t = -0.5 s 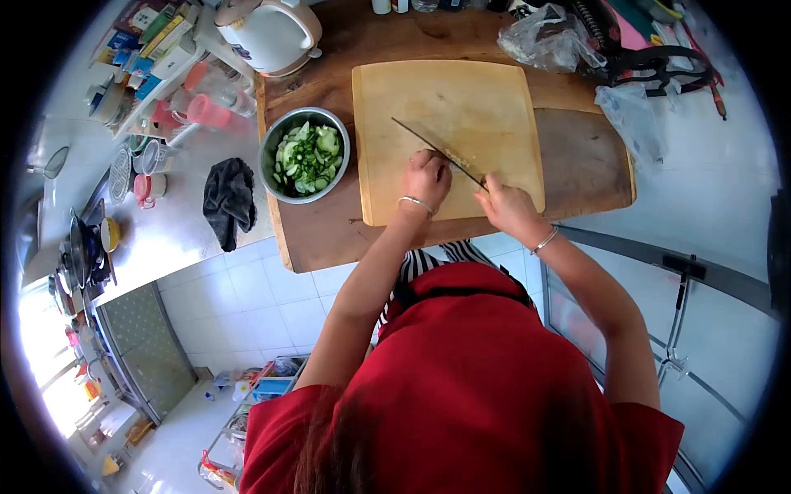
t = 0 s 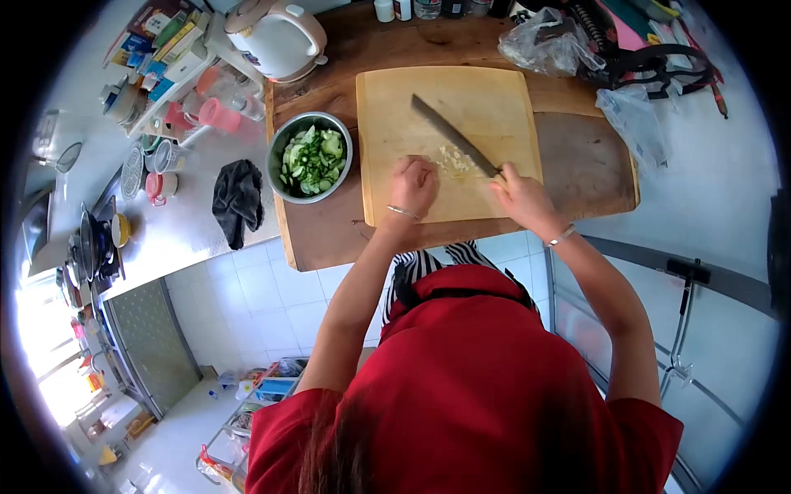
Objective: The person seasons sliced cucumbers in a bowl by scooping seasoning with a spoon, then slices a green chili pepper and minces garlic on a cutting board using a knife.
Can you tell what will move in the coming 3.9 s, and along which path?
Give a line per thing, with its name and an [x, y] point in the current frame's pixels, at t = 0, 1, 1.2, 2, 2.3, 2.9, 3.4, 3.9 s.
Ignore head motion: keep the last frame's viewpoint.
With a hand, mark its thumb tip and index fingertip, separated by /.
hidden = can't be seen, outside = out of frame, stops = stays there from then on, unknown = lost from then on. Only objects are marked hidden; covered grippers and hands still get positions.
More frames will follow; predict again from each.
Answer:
cleaver with wooden handle: [459, 140] [437, 150] [435, 145] [443, 142] [437, 155] [488, 152] [475, 178] [506, 188]
minced garlic: [455, 161] [455, 161] [455, 161] [455, 161] [455, 161] [455, 161] [447, 178] [454, 169]
left hand: [432, 172]/[431, 168] [441, 172]/[440, 167] [440, 166]/[440, 164] [428, 170]/[426, 168] [429, 178]/[427, 175] [382, 150]/[421, 142] [414, 140]/[463, 136] [451, 151]/[447, 128]
right hand: [491, 187]/[501, 172] [469, 198]/[483, 188] [466, 189]/[480, 178] [477, 189]/[491, 178] [465, 200]/[480, 193] [503, 196]/[486, 207] [501, 215]/[486, 229] [499, 223]/[493, 236]

